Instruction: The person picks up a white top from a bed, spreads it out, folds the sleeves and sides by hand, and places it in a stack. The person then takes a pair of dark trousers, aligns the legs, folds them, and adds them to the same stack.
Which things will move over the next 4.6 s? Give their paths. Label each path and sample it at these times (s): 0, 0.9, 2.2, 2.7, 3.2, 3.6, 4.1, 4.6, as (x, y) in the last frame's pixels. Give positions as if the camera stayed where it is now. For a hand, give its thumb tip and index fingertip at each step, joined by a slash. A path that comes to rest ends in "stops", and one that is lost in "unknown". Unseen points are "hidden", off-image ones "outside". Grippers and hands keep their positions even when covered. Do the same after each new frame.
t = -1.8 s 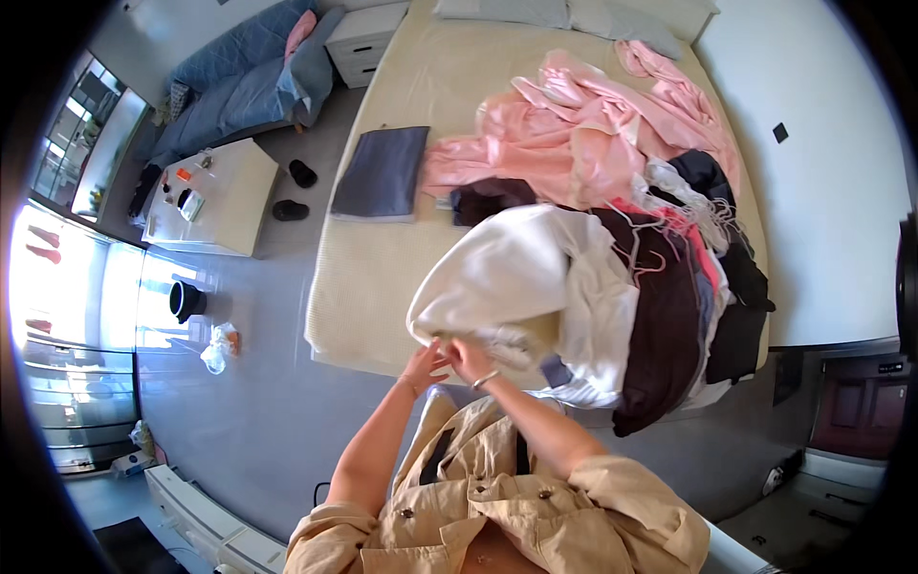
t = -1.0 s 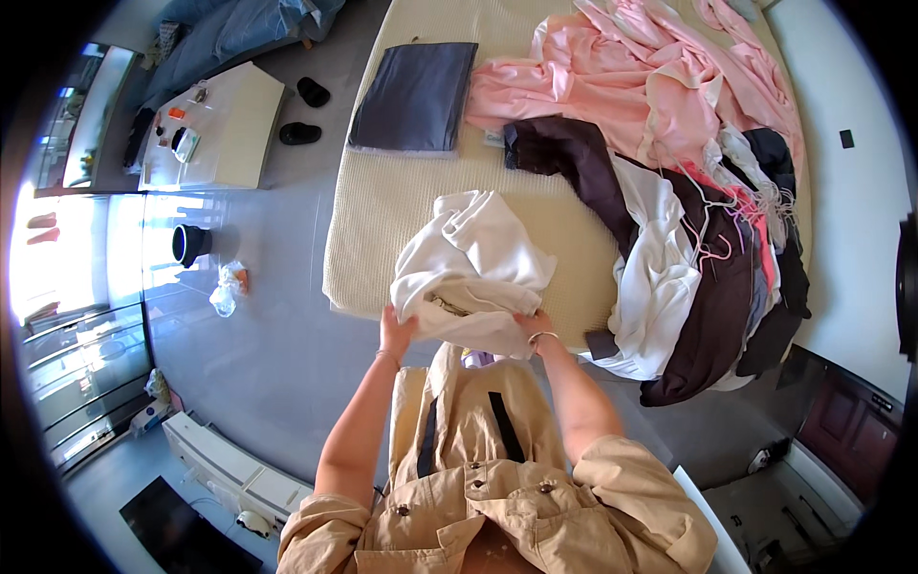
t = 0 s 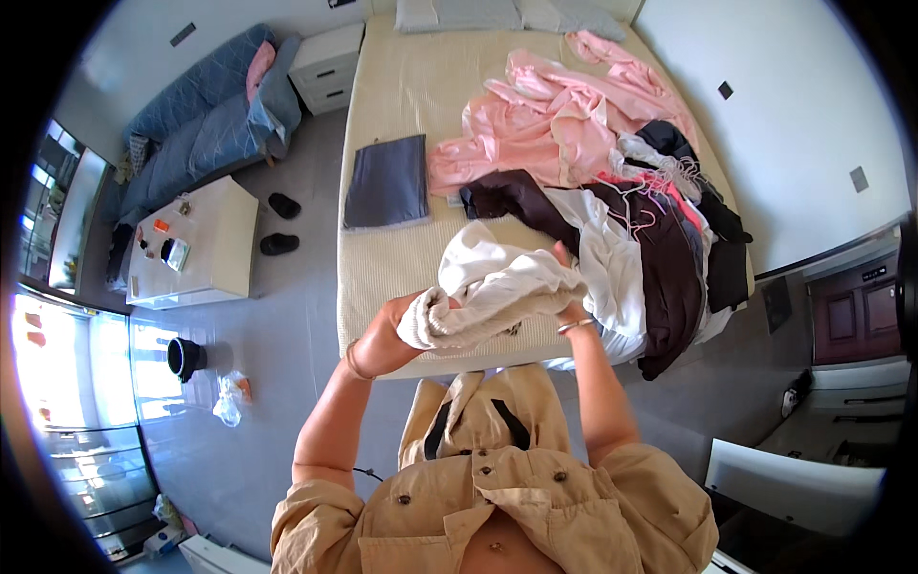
white drawstring trousers: (491, 287) (755, 218) (421, 302) (437, 315) (428, 306) (427, 296) (440, 307) (445, 285)

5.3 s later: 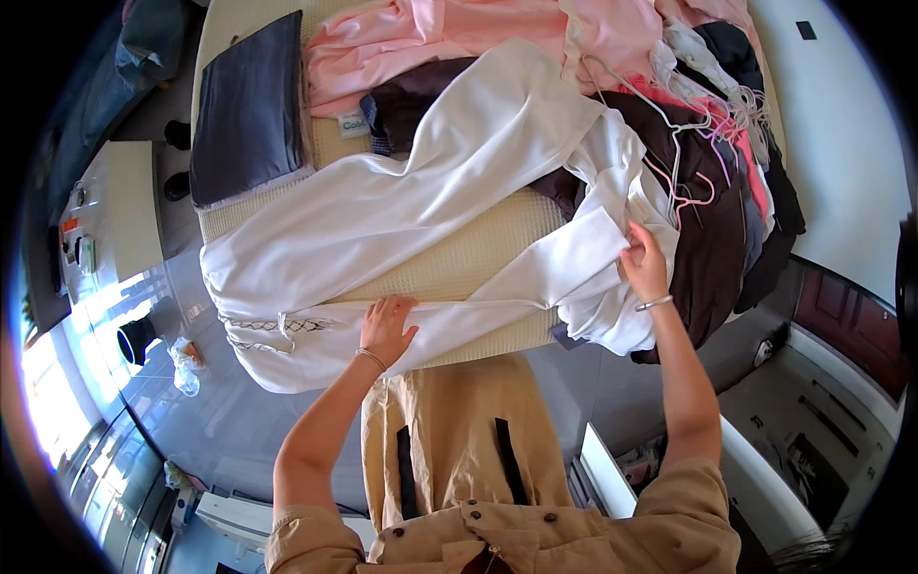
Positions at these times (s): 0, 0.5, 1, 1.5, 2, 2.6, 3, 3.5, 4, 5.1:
white drawstring trousers: (416, 237) (410, 236) (447, 257) (455, 262) (419, 285) (385, 271) (340, 284) (309, 287) (281, 312) (362, 319)
left hand: (415, 327)/(416, 305) (406, 296)/(399, 289) (493, 270)/(490, 251) (536, 255)/(536, 247) (431, 344)/(427, 307) (227, 281)/(218, 257) (213, 257)/(216, 240) (199, 250)/(197, 243) (206, 330)/(200, 331) (262, 372)/(267, 372)
right hand: (623, 251)/(630, 225) (645, 304)/(647, 299) (619, 331)/(625, 324) (621, 338)/(632, 333) (534, 311)/(533, 282) (522, 299)/(512, 271) (496, 233)/(483, 214) (427, 122)/(413, 108) (455, 225)/(438, 223) (448, 340)/(453, 336)

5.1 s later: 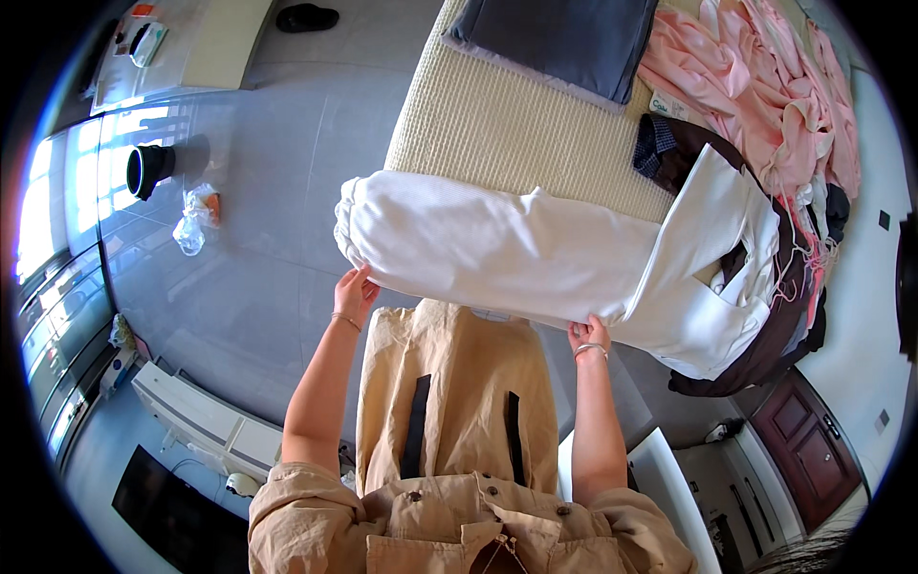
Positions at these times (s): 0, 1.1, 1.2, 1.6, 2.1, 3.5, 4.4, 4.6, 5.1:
white drawstring trousers: (531, 258) (543, 265) (538, 264) (533, 262) (538, 266) (560, 263) (661, 300) (666, 302) (683, 318)
left hand: (364, 264)/(369, 266) (357, 191)/(371, 169) (352, 199)/(366, 181) (356, 198)/(361, 186) (455, 222)/(451, 205) (415, 237)/(416, 202) (671, 268)/(693, 249) (692, 276)/(706, 251) (708, 301)/(712, 291)
right hand: (592, 312)/(591, 309) (622, 277)/(637, 257) (614, 249)/(626, 219) (601, 243)/(609, 213) (517, 190)/(531, 201) (645, 204)/(687, 192) (689, 361)/(690, 353) (683, 358)/(686, 353) (683, 369)/(682, 366)

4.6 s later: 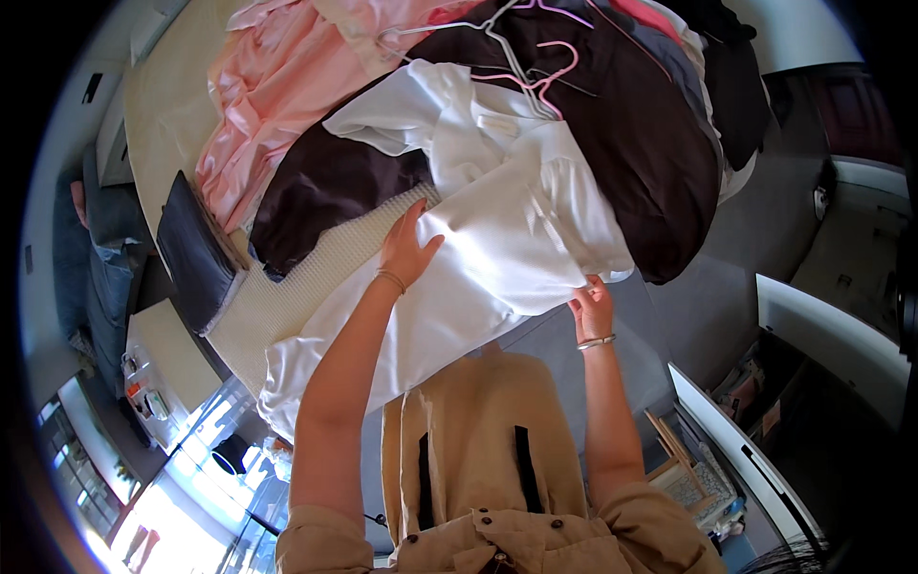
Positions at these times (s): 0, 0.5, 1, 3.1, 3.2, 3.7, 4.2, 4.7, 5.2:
white drawstring trousers: (438, 294) (455, 294) (471, 288) (430, 290) (432, 305) (421, 308) (382, 327) (358, 355) (341, 359)
left hand: (438, 237)/(423, 200) (462, 243)/(459, 226) (518, 216)/(501, 204) (399, 315)/(366, 293) (407, 313)/(378, 289) (424, 297)/(400, 270) (298, 343)/(280, 335) (294, 369)/(286, 364) (280, 351)/(267, 344)
right hand: (571, 287)/(579, 272) (585, 296)/(584, 292) (576, 286)/(586, 285) (618, 272)/(623, 264) (526, 279)/(525, 258) (465, 255)/(446, 220) (488, 220)/(480, 178) (381, 316)/(379, 285) (386, 310)/(382, 280)

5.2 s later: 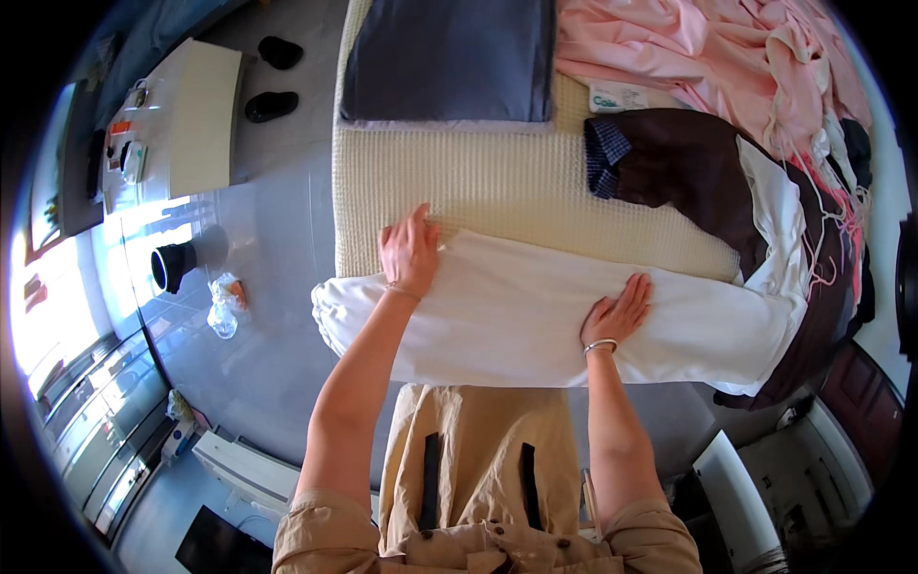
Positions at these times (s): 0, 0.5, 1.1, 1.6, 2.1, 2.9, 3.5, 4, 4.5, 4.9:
white drawstring trousers: (538, 313) (512, 316) (508, 314) (580, 324) (642, 320) (671, 327) (685, 332) (695, 342) (658, 347) (600, 329)
left hand: (441, 238)/(433, 216) (339, 306)/(318, 291) (343, 339)/(345, 336) (493, 336)/(497, 306) (635, 378)/(662, 367) (660, 371)/(689, 368) (714, 394)/(727, 363) (750, 365)/(734, 335) (679, 287)/(674, 286) (626, 276)/(613, 275)
right hand: (611, 298)/(639, 275) (619, 296)/(645, 273) (620, 295)/(645, 272) (678, 367)/(707, 356) (740, 376)/(755, 372) (731, 380)/(733, 384) (736, 380)/(741, 372) (715, 391)/(727, 371) (655, 413)/(680, 375) (603, 392)/(616, 361)

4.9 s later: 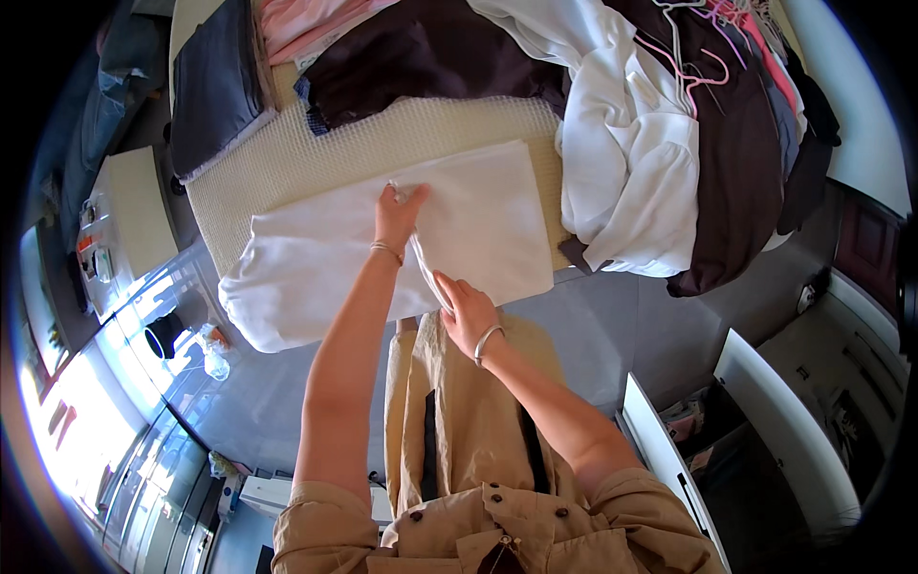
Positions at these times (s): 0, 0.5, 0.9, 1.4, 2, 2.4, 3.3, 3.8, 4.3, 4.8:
white drawstring trousers: (409, 247) (396, 251) (394, 249) (390, 251) (389, 250) (390, 250) (371, 254) stops
left hand: (419, 185)/(415, 191) (398, 188)/(395, 187) (394, 186)/(388, 185) (380, 198)/(377, 192) (383, 223)/(385, 212) (382, 214)/(382, 205) (385, 226)/(359, 209) (391, 225)/(363, 211) (395, 257)/(381, 254) (486, 264)/(474, 226)
right hand: (447, 311)/(439, 273) (436, 310)/(426, 272) (432, 302)/(424, 266) (469, 229)/(453, 208) (510, 157)/(491, 160) (523, 145)/(514, 147) (513, 182)/(528, 143) (519, 197)/(531, 181) (520, 210)/(534, 204) (537, 227)/(529, 221)

